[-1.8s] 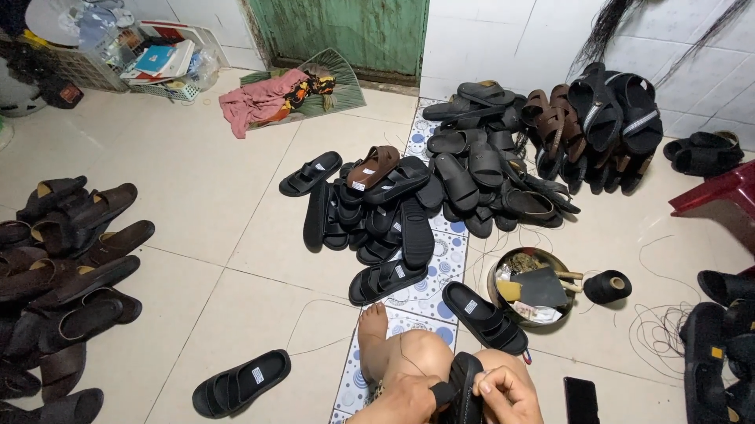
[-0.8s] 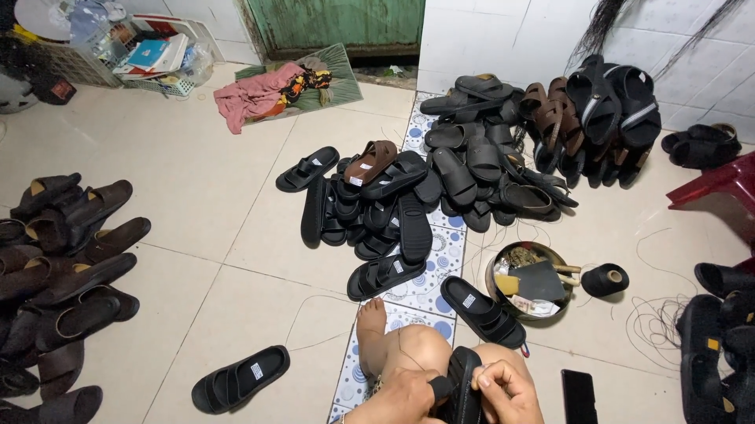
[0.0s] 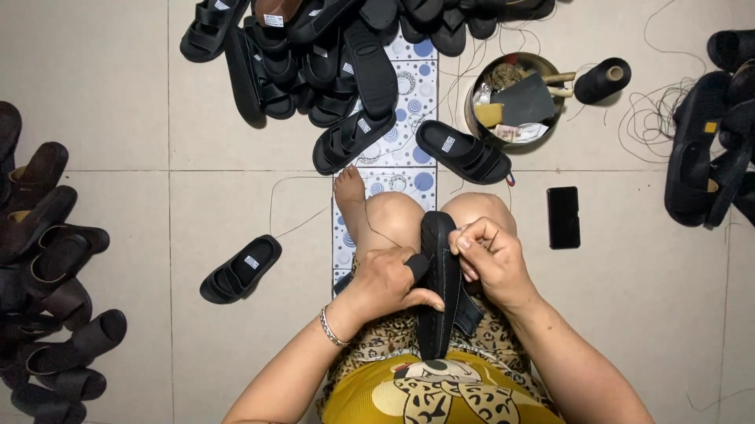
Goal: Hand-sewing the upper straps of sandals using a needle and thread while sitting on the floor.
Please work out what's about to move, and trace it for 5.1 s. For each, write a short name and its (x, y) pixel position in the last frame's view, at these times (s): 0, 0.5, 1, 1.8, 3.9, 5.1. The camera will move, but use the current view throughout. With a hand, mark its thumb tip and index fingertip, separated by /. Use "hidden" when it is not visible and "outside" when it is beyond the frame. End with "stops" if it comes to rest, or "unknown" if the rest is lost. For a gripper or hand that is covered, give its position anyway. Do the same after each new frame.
black sandal with white stitching: (438, 285) (433, 283) (435, 288) (433, 289) (432, 236) (435, 289)
wooden-handled sewing awl: (462, 253) (541, 240) (464, 258) (452, 252) hidden (486, 267)
length of dark sewing thread: (373, 228) (325, 215) (353, 237) (353, 237) (358, 226) (364, 252)
left hand: (442, 303)/(411, 277) (291, 213)/(283, 197) (433, 287)/(435, 206) (433, 290)/(436, 210) (405, 260)/(418, 260) (446, 257)/(441, 254)
right hand: (462, 237)/(467, 246) (536, 226)/(545, 190) (471, 276)/(451, 259) (464, 265)/(457, 253) unknown

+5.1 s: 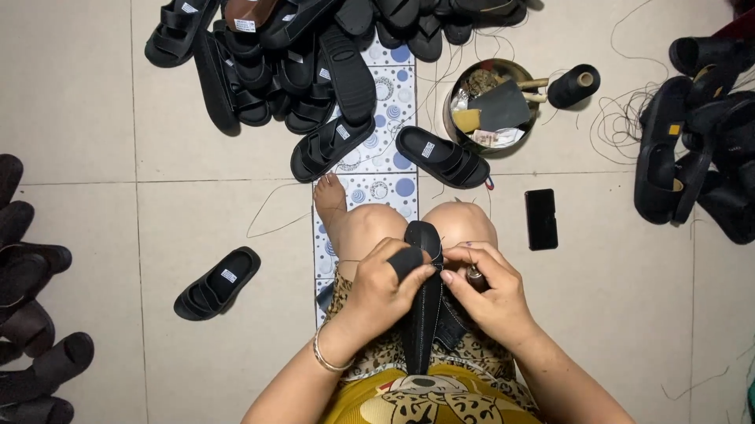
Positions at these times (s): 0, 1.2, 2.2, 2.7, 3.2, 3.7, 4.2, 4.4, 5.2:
wooden-handled sewing awl: (472, 274) (462, 271) (452, 267) (448, 272) (460, 296) (456, 296) (452, 297) (448, 297) (447, 287)
length of dark sewing thread: (352, 260) (351, 262) (350, 265) (350, 263) (364, 263) (355, 278) (395, 264) (394, 261) (358, 228)
left hand: (432, 268)/(427, 266) (423, 270)/(423, 265) (415, 268)/(419, 264) (427, 276)/(422, 267) (417, 286)/(413, 285) (405, 292)/(386, 323) (396, 264)/(368, 240) (383, 247)/(357, 240) (394, 260)/(392, 254)
right hand: (446, 277)/(445, 256) (435, 263)/(430, 256) (439, 267)/(430, 265) (433, 270)/(429, 268) (438, 278)/(440, 267) (439, 275)/(436, 275) (434, 278)/(431, 278) (431, 279)/(428, 280) (428, 279)/(427, 277)

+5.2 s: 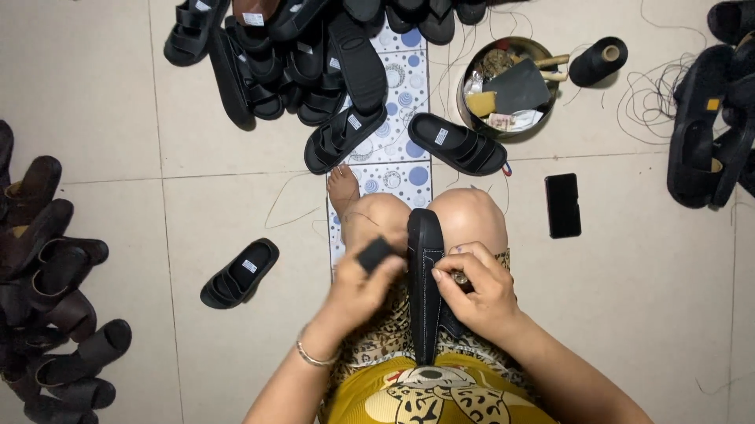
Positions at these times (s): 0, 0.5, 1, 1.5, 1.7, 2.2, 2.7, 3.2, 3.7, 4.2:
black sandal with white stitching: (425, 286) (425, 286) (425, 286) (425, 286) (425, 286) (425, 286) (425, 286) (389, 302) (400, 324) (398, 337)
wooden-handled sewing awl: (458, 278) (451, 272) (459, 274) (493, 245) (520, 231) (512, 233) (505, 235) (516, 263) (457, 297) (455, 302)
small red thread snips: (478, 190) (478, 190) (478, 190) (478, 190) (478, 190) (465, 210) (507, 204) (515, 234) (426, 288) (424, 291)
length of dark sewing thread: (366, 219) (402, 247) (428, 253) (384, 242) (350, 247) hidden hidden hidden (331, 267) (317, 273)
left hand: (402, 251)/(399, 245) (399, 255)/(396, 240) (414, 245)/(393, 264) (366, 245)/(364, 238) (303, 238)/(295, 222) (324, 248)/(319, 231) (344, 237)/(329, 209) (387, 257)/(366, 242) (386, 291)/(379, 280) (380, 295)/(389, 299)
right hand: (438, 270)/(436, 268) (434, 273)/(436, 271) (439, 264)/(441, 270) (475, 238)/(474, 237) (519, 199)/(515, 199) (466, 221)/(477, 215) (504, 206)/(503, 203) (550, 224)/(513, 197) (431, 293)/(437, 266) (422, 287)/(428, 268)

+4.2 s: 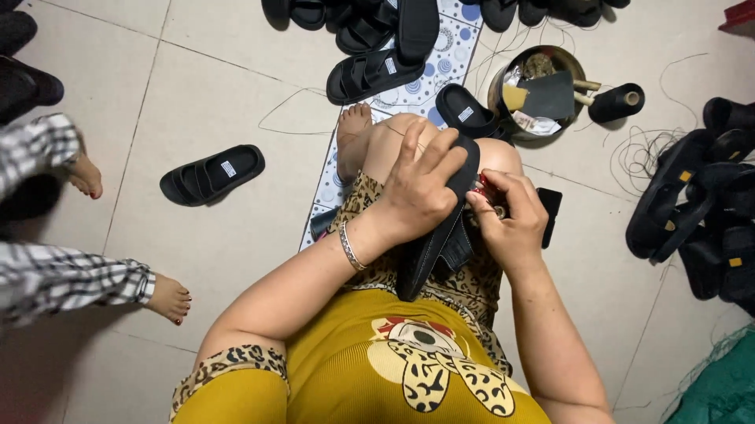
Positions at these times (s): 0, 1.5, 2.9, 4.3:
black sandal with white stitching: (439, 224) (437, 216) (455, 213) (423, 146)
wooden-handled sewing awl: (498, 211) (491, 205) hidden (541, 278)
small red thread snips: (480, 186) (494, 177) (531, 164) (513, 291)
length of dark sewing thread: (389, 130) (375, 164) (407, 154) (319, 97)
left hand: (447, 169)/(451, 179) (448, 194)/(417, 198) (386, 137)/(398, 138) (425, 244)/(406, 203)
right hand: (467, 192)/(485, 171) (501, 185)/(495, 173) (523, 176)/(527, 167) (550, 239)/(543, 223)

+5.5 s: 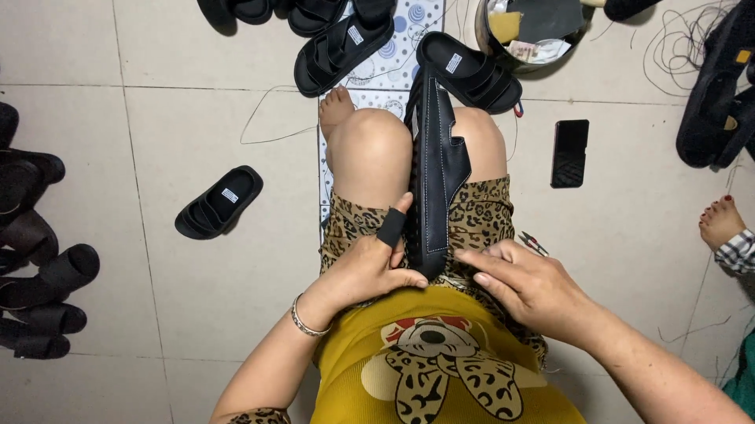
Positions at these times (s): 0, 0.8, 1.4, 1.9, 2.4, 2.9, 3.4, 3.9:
black sandal with white stitching: (435, 174) (437, 168) (434, 164) (423, 186) stops
wooden-handled sewing awl: (472, 257) (483, 252) (458, 252) (487, 262) (487, 262) (487, 262) (443, 253) (484, 262)
length of dark sewing thread: (269, 115) (269, 115) (269, 115) (279, 158) (286, 190) (233, 256) (367, 192) (281, 209)
left hand: (425, 284)/(404, 192) (440, 285)/(414, 193) (445, 279)/(406, 192) outside/(450, 372) (147, 165)/(156, 165) (396, 297)/(397, 276) (370, 247)/(374, 254) (388, 261)/(393, 248)
right hand: (482, 276)/(462, 251) (488, 270)/(460, 254) (465, 260)/(462, 253) (410, 340)/(402, 294) unknown

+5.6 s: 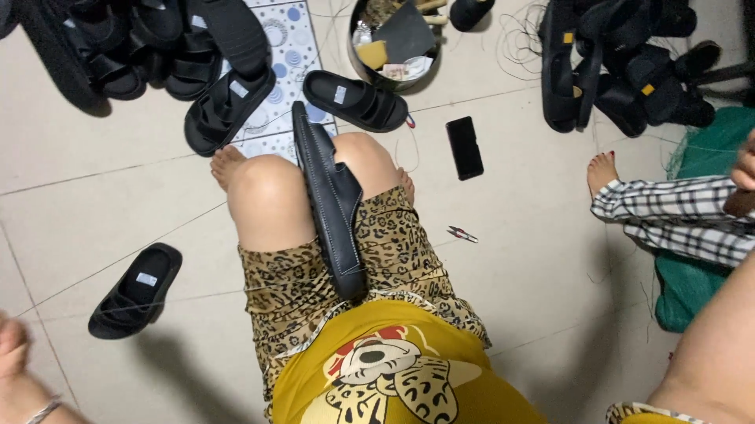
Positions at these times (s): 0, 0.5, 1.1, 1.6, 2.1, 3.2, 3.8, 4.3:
black sandal with white stitching: (330, 203) (330, 203) (330, 203) (348, 199) (347, 194) (351, 203) stops
wooden-handled sewing awl: hidden (719, 211) (515, 219) (410, 270) (410, 270) (385, 262) (383, 268) (388, 264)
length of dark sewing thread: (130, 253) (147, 334) (208, 240) (207, 222) (207, 222) (206, 239) (355, 304) (213, 237)

